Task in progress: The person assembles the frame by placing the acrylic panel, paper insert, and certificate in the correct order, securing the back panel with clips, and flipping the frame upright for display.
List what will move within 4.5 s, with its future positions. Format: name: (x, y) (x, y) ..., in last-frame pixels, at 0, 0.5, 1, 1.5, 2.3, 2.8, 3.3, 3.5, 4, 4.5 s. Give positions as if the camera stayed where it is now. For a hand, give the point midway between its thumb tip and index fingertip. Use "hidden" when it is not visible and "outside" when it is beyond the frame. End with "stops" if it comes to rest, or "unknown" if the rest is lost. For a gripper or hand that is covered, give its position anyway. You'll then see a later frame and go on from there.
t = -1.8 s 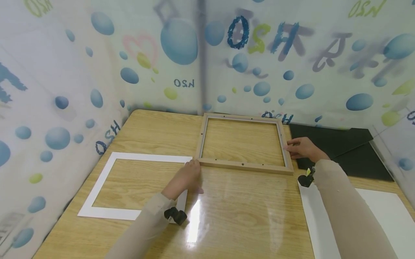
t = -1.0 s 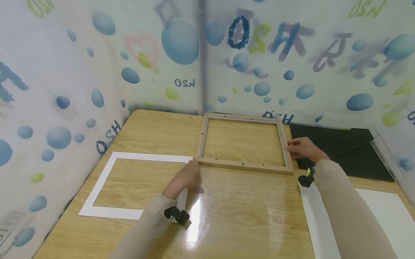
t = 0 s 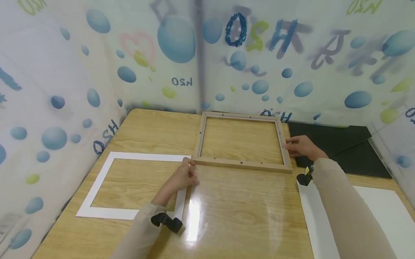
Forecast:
clear acrylic panel: (242, 201) (242, 200) (240, 198) (238, 191) (231, 167) (229, 150) (231, 139) (231, 137) (237, 137) (241, 139)
left hand: (193, 173) (193, 177) (190, 180) (185, 175) (177, 153) (176, 133) (180, 118) (182, 114) (194, 113) (200, 117)

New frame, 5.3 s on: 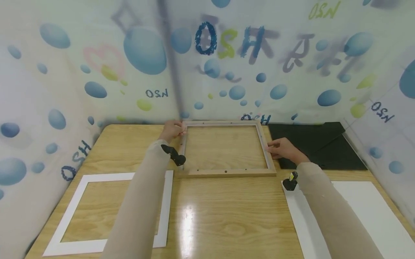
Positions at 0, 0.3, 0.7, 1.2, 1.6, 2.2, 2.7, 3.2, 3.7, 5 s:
left hand: (180, 129) (180, 128) (179, 129) (183, 129) (183, 129) (182, 131) (183, 130) (183, 130) (182, 130) (152, 137)

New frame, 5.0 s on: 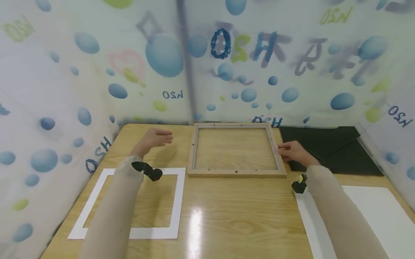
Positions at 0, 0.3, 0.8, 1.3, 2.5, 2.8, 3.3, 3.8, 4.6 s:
left hand: (168, 135) (160, 137) (142, 145) (123, 155) (96, 180) stops

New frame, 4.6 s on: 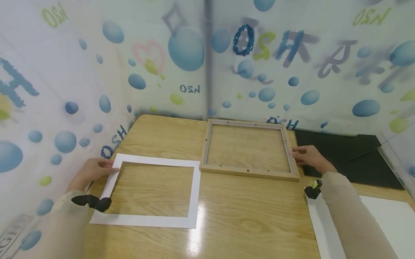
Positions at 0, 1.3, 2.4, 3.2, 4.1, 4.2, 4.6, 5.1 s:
white paper mat insert: (151, 189) (147, 179) (177, 156) (207, 145) (234, 138) (236, 139) (243, 140) (248, 141)
left hand: (113, 168) (102, 154) (133, 136) (164, 127) (190, 120) (193, 120) (203, 119) (208, 121)

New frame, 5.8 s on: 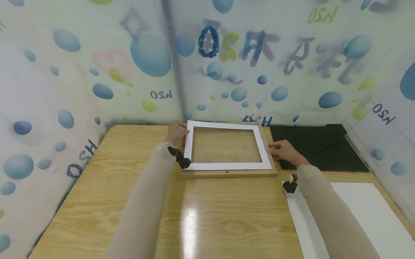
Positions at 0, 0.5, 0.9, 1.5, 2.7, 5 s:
left hand: (184, 130) (185, 132) (185, 132) (185, 134) (177, 150) (178, 149)
right hand: (264, 148) (264, 148) (264, 148) (263, 148) (294, 142) unknown

